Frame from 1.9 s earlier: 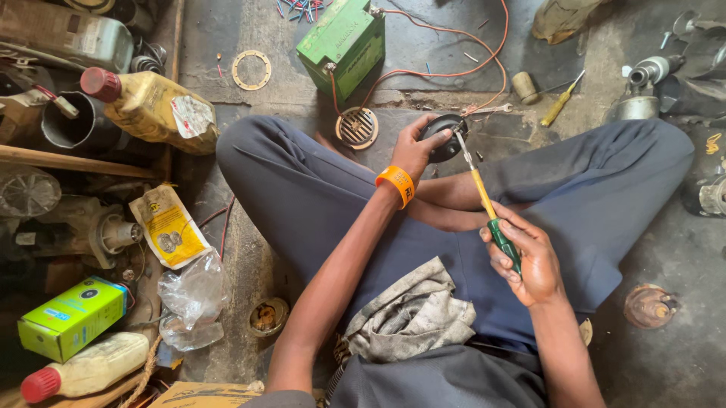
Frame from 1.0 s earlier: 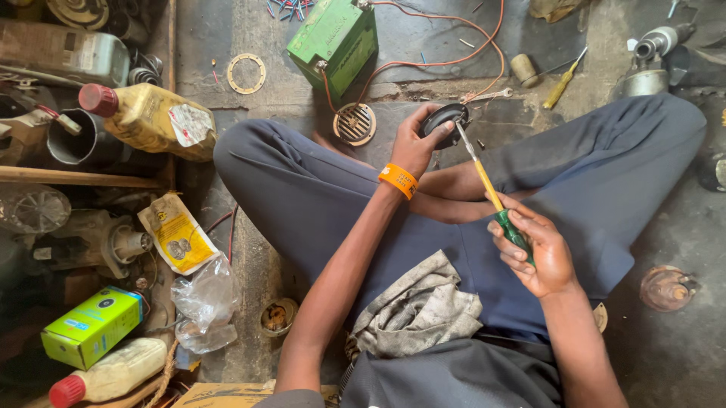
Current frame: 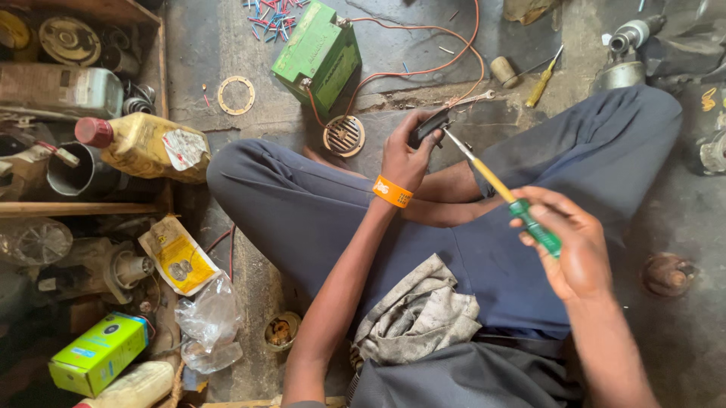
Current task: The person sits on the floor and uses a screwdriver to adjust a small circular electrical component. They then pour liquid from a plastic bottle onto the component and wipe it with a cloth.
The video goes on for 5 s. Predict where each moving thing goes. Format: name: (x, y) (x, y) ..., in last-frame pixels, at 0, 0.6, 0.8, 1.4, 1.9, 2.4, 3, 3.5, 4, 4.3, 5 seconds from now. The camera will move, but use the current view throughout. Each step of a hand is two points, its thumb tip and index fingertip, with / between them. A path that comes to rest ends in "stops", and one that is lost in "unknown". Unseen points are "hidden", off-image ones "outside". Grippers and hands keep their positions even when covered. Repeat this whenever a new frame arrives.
round black horn housing: (430, 127) (426, 129) (419, 124) (433, 121) (437, 118) (437, 116) (435, 116) (438, 120) (446, 123) (443, 107) (431, 103)
green-handled screwdriver: (503, 192) (513, 193) (489, 190) (488, 203) (474, 205) (476, 205) (476, 205) (483, 208) (502, 206) (486, 175) (491, 173)
left hand: (440, 133)/(435, 118) (435, 132)/(433, 113) (430, 130)/(423, 115) (431, 112)/(434, 103) (436, 115)/(443, 104) (436, 116)/(443, 102) (435, 117)/(440, 102) (444, 125)/(444, 103) (454, 122)/(451, 110) (447, 110)/(441, 99) (439, 103)/(432, 86)
right hand: (530, 211)/(521, 190) (548, 206)/(530, 191) (514, 219)/(515, 194) (497, 239)/(500, 212) (486, 231)/(477, 212) (494, 232)/(477, 215) (498, 234)/(481, 217) (501, 230)/(481, 216) (526, 216)/(508, 198) (506, 208)/(506, 182) (519, 205)/(518, 171)

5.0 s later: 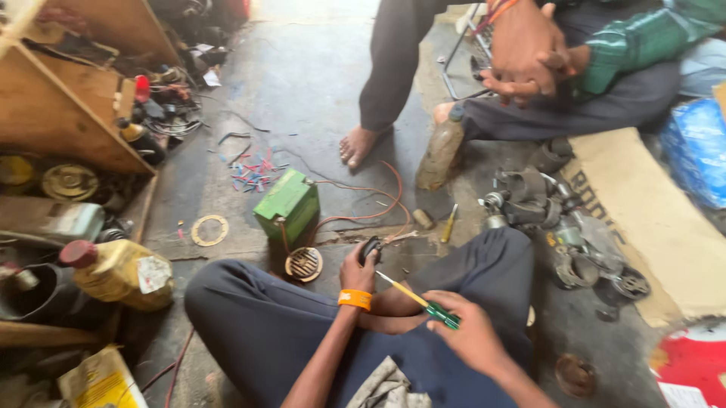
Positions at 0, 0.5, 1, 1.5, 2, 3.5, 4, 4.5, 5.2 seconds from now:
round black horn housing: (370, 252) (372, 258) (369, 258) (368, 258) (365, 256) (359, 233) (360, 233) (362, 236) (380, 236)
green-handled screwdriver: (417, 298) (419, 309) (415, 310) (407, 313) (412, 318) (366, 230) stops
small metal contact piece: hidden hidden hidden hidden hidden hidden (364, 236) (363, 241) (332, 245)
left hand: (375, 251)/(369, 241) (379, 255)/(374, 244) (377, 256)/(375, 246) (375, 257)/(376, 246) (377, 258)/(376, 243) (364, 245)/(362, 223) (366, 251)/(361, 238) (361, 250)/(359, 245) (319, 239)/(311, 232)
right hand: (440, 319)/(435, 294) (437, 332)/(432, 309) (439, 336)/(435, 311) (435, 330)/(428, 316) (417, 318)/(418, 317) (382, 226)/(361, 240) (380, 231)/(361, 243) (379, 233)/(363, 244) (392, 226)/(386, 242)

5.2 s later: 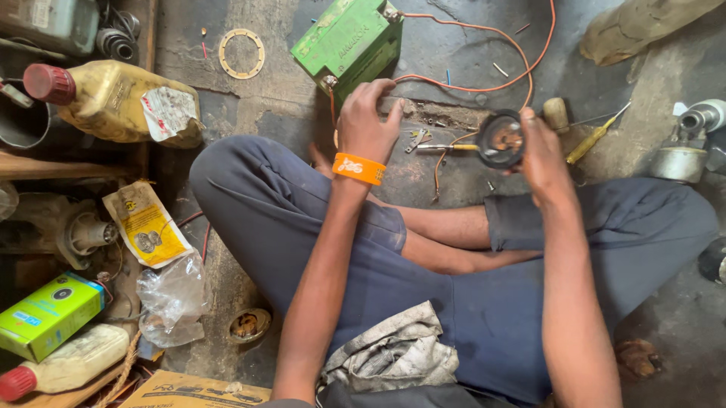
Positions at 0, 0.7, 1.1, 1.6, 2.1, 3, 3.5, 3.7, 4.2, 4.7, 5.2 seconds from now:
round black horn housing: (504, 141) (516, 138) (492, 138) (524, 80) (524, 80) (524, 80) (524, 80) (524, 80) (524, 80) (535, 79) (494, 71)
clear plastic bottle with blue cap: (647, 27) (647, 27) (647, 27) (647, 27) (647, 27) (647, 27) (647, 27) (647, 27) (647, 27) outside outside
left hand: (400, 103)/(391, 86) (452, 132)/(447, 124) (459, 145)/(447, 137) (431, 129)/(419, 98) (289, 197)/(208, 178) (264, 177)/(182, 166) (264, 167)/(176, 155) (276, 170)/(191, 158) (507, 187)/(495, 136) (531, 68)/(539, 54) (466, 59)/(482, 52)
right hand: (532, 110)/(505, 126) (547, 108)/(522, 128) (508, 117)/(503, 139) (604, 110)/(610, 89) (622, 243)/(703, 235) (410, 204)/(419, 208) (412, 181)/(419, 179) (411, 155)/(417, 149) (669, 63)/(686, 60) (654, 29)/outside (667, 104)/outside

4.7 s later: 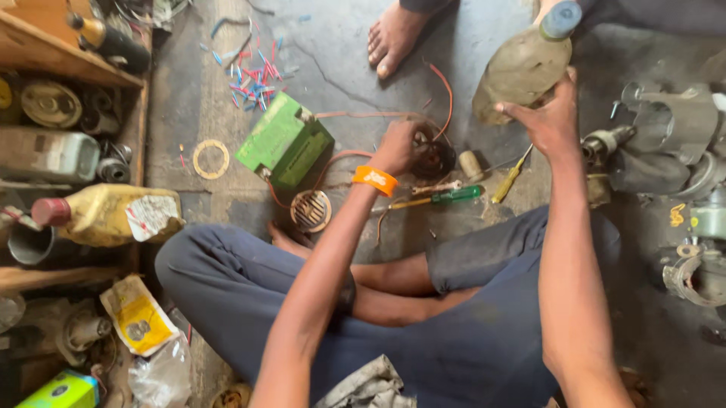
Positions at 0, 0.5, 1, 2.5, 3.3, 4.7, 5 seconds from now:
round black horn housing: (430, 153) (374, 159) (365, 242) (403, 290) (406, 286) (363, 237) (363, 232)
clear plastic bottle with blue cap: (524, 70) (512, 137) (482, 386) outside outside (508, 86) (461, 100)
left hand: (427, 145)/(430, 134) (354, 153)/(367, 145) (339, 218)/(377, 213) (384, 245)/(429, 277) (384, 244)/(428, 272) (329, 212)/(379, 213) (327, 209)/(380, 207)
right hand: (496, 106)/(535, 60) (501, 165)/(539, 125) (556, 329)/(638, 267) (614, 383)/(566, 295) (648, 364)/(618, 284) (532, 92)/(575, 55) (515, 138)/(568, 100)

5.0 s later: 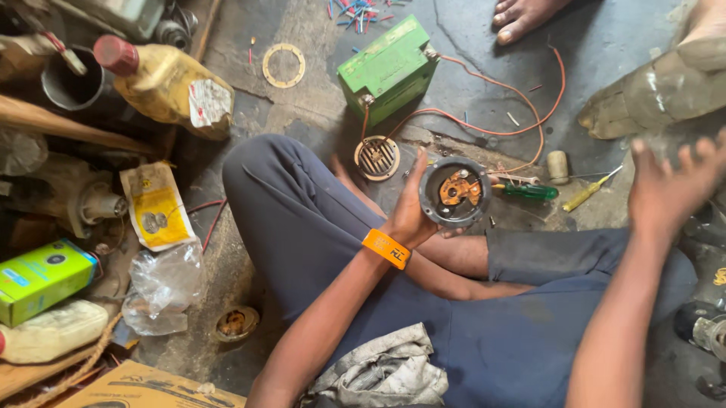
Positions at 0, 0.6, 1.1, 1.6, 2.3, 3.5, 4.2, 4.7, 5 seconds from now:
round black horn housing: (456, 192) (503, 198) (538, 165) (515, 155) (510, 125) (485, 168) (498, 182) (540, 121) (537, 111)
left hand: (420, 154)/(477, 172) (445, 177)/(473, 178) (383, 143)/(410, 147) (391, 153)/(416, 158) (430, 161)/(439, 167) (445, 161)/(466, 171) (465, 175)/(485, 186) (481, 186)/(492, 189) (490, 183)/(498, 189)
right hand: (636, 149)/(716, 128) (469, 222)/(508, 150) (508, 182)/(578, 116) (488, 179)/(535, 129) (475, 158)/(528, 94) (457, 194)/(493, 124) (483, 218)/(511, 144) (521, 163)/(560, 90) (527, 154)/(550, 83)

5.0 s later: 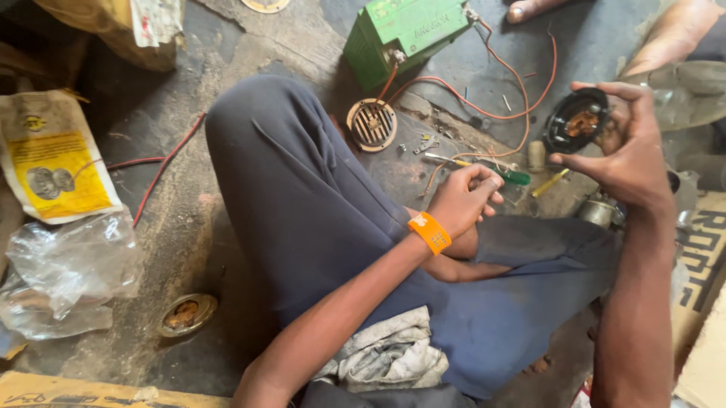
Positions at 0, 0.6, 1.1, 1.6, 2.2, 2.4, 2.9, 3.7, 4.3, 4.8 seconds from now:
round black horn housing: (577, 120) (563, 122) (612, 115) (600, 144) (556, 149) (571, 181) (650, 197) (692, 333) (564, 322) (581, 317)
dirty grey cloth: (383, 351) (383, 351) (383, 351) (383, 351) (383, 351) (383, 351) (383, 351) (560, 383) (546, 329) (546, 329)
left hand: (498, 181)/(501, 186) (498, 231)/(483, 224) (499, 238)/(488, 223) (491, 241)/(483, 227) (482, 241)/(469, 228) (485, 246)/(471, 233) (488, 243)/(478, 229) (526, 386)/(552, 364) (515, 279)/(517, 254) (524, 319)/(540, 279)
right hand: (553, 161)/(599, 95) (544, 163)/(568, 92) (569, 164)/(628, 81) (537, 150)/(609, 118) (523, 158)/(598, 132) (538, 159)/(610, 140) (707, 242)/(639, 166) outside/(698, 309) (543, 345)/(582, 294) (550, 328)/(614, 292)

